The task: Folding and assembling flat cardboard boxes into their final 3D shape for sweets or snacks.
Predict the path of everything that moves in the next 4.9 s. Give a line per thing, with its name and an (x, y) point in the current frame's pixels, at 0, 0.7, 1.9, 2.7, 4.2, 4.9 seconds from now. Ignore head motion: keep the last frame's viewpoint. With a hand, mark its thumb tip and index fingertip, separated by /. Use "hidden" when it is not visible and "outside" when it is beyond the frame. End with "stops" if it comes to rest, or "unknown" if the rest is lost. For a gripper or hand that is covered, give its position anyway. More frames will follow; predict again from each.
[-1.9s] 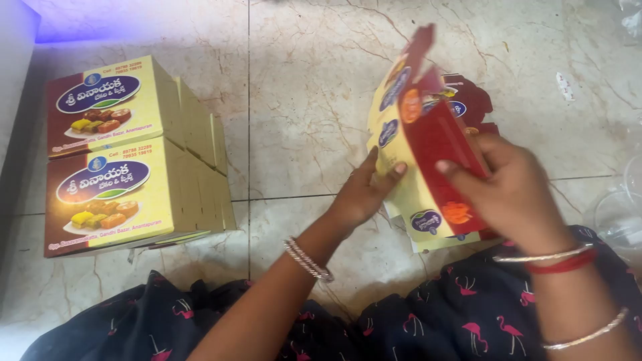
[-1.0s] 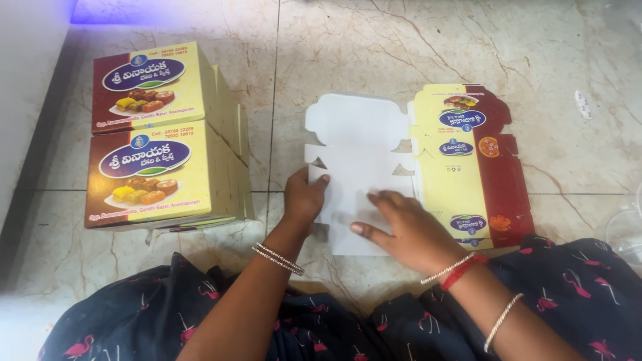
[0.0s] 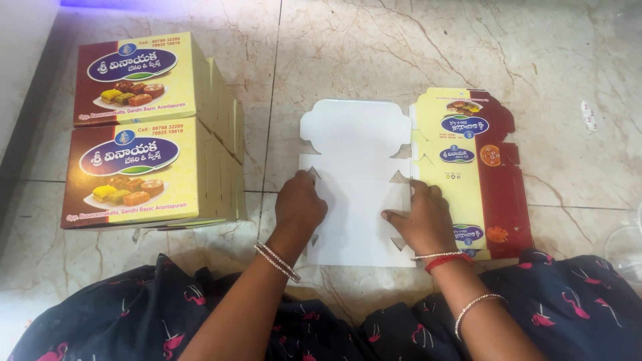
left hand: (315, 195)/(309, 185) (330, 198)/(325, 188) (349, 211)/(322, 180) (345, 211)/(334, 183) (318, 182)/(316, 145) (323, 185)/(326, 151)
right hand: (384, 215)/(412, 184) (382, 211)/(408, 182) (377, 209)/(405, 183) (378, 216)/(370, 183) (372, 175)/(396, 154) (377, 162)/(408, 148)

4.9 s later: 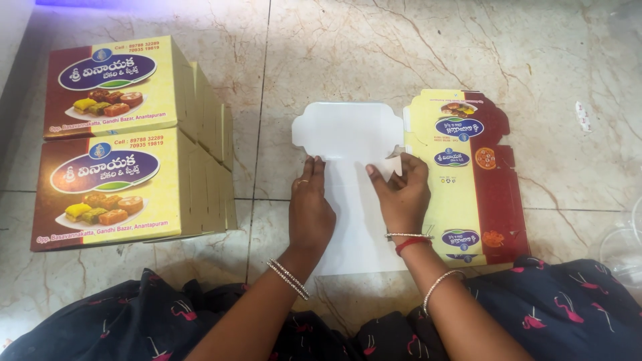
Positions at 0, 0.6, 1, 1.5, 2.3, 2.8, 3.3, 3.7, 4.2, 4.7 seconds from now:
yellow and maroon cardboard sweet box with white inside: (352, 189) (351, 191) (351, 191) (354, 193) (351, 198) (351, 198) (353, 195) (351, 194) (349, 207) (356, 198)
left hand: (315, 193)/(317, 158) (312, 198)/(310, 161) (332, 204)/(330, 175) (323, 188)/(318, 163) (316, 184)/(315, 133) (346, 168)/(327, 129) (347, 161)/(327, 129) (331, 145)/(332, 101) (325, 192)/(313, 180) (334, 217)/(334, 179)
right hand: (371, 170)/(402, 155) (375, 181)/(387, 157) (375, 189)/(379, 153) (371, 163)/(388, 149) (370, 161)/(385, 133) (357, 168)/(366, 133) (357, 143)/(372, 119) (363, 143)/(362, 112) (375, 141)/(364, 125) (354, 153)/(369, 118)

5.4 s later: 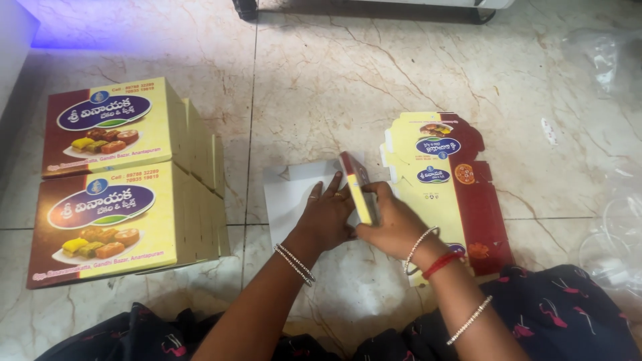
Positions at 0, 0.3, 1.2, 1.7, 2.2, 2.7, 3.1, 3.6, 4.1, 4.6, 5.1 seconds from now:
yellow and maroon cardboard sweet box with white inside: (329, 199) (326, 198) (324, 196) (349, 196) (361, 208) (358, 223) (309, 261) (306, 261) (313, 203) (308, 200) (307, 191)
left hand: (353, 239)/(360, 194) (353, 236)/(350, 182) (332, 242)/(342, 209) (299, 212)/(294, 185) (303, 224)/(288, 188) (293, 196)/(291, 158) (319, 203)/(320, 197) (314, 206)/(318, 193) (348, 232)/(343, 230) (349, 228)/(349, 226) (343, 217)/(345, 215)
right hand: (360, 227)/(368, 192) (358, 224)/(368, 185) (347, 207)/(348, 193) (416, 172)/(379, 172) (419, 171)/(388, 168) (420, 167)/(412, 156) (328, 250)/(322, 223) (329, 254)/(325, 214) (358, 223)/(355, 202) (406, 216)/(386, 206) (380, 236)/(384, 224)

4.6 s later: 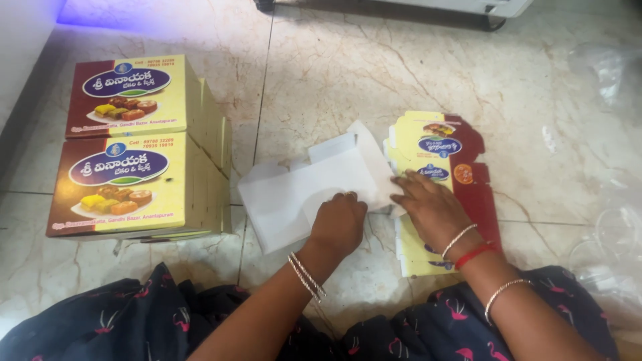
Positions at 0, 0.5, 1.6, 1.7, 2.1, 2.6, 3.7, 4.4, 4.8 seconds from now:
yellow and maroon cardboard sweet box with white inside: (317, 189) (317, 178) (317, 192) (319, 190) (320, 186) (323, 182) (351, 237) (357, 238) (359, 236)
left hand: (355, 218)/(356, 217) (350, 206)/(352, 205) (351, 213)/(362, 214) (350, 214)/(363, 214) (359, 215)/(366, 209) (359, 211)/(363, 211) (356, 194)/(352, 187) (374, 206)/(367, 204) (371, 206)/(368, 204)
right hand: (412, 208)/(393, 198) (386, 226)/(391, 214) (385, 217)/(379, 212) (385, 217)/(380, 211) (378, 218)/(380, 216) (379, 220)/(379, 214) (380, 226)/(395, 217) (378, 209)/(382, 205) (382, 207)/(385, 201)

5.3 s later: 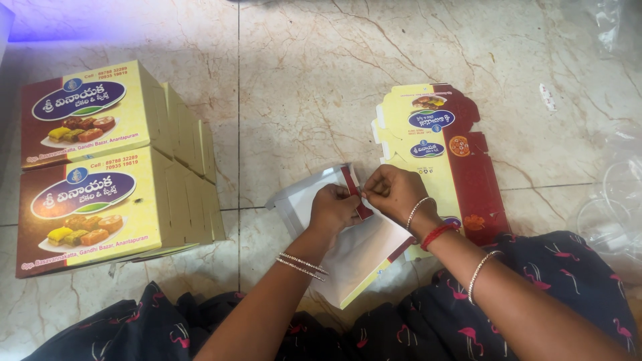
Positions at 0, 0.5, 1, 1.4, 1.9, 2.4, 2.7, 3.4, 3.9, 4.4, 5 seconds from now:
yellow and maroon cardboard sweet box with white inside: (345, 230) (346, 231) (339, 220) (335, 204) (342, 182) (331, 175) (341, 179) (331, 176) (322, 182) (323, 196) (317, 208)
left hand: (358, 197)/(354, 196) (357, 197)/(358, 197) (360, 194)/(366, 198) (350, 198)/(344, 175) (330, 233)/(330, 231) (335, 222)/(334, 220) (327, 221)/(331, 218) (329, 219)/(341, 213) (339, 223)/(341, 219) (351, 215)/(344, 208) (348, 204)/(346, 201)
right hand: (364, 196)/(370, 189) (372, 206)/(372, 198) (373, 195)/(370, 192) (380, 227)/(383, 184) (348, 236)/(370, 206) (355, 240)/(344, 221) (369, 222)/(355, 199) (360, 218)/(361, 214) (364, 226)/(353, 222) (360, 220)/(353, 204) (358, 229)/(369, 215)

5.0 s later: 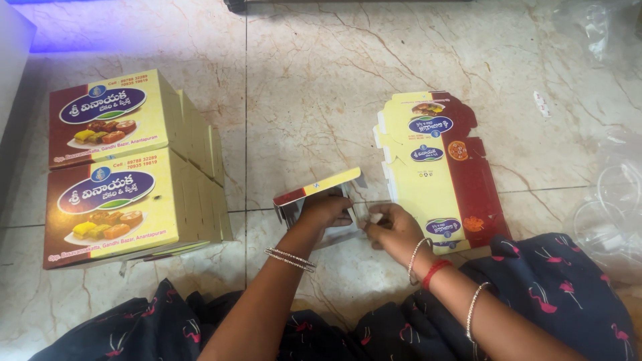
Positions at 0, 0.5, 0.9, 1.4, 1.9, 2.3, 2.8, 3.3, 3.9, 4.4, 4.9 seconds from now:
yellow and maroon cardboard sweet box with white inside: (321, 206) (324, 205) (328, 204) (329, 205) (326, 203) (322, 200) (327, 199) (333, 200) (326, 196) stops
left hand: (351, 201)/(349, 199) (350, 196)/(347, 195) (355, 200)/(352, 200) (358, 202)/(355, 203) (361, 197)/(356, 202) (360, 197)/(355, 202) (356, 207)/(353, 202) (364, 209)/(354, 206) (362, 208)/(357, 195) (299, 190)/(288, 186) (293, 200)/(292, 162)
right hand: (361, 224)/(371, 211) (364, 219)/(362, 216) (362, 217)/(364, 215) (362, 220)/(370, 215) (360, 213)/(363, 213) (357, 218)/(357, 210) (363, 209)/(381, 180) (381, 184)/(378, 134) (368, 218)/(353, 186) (369, 214)/(358, 179) (368, 213)/(357, 180)

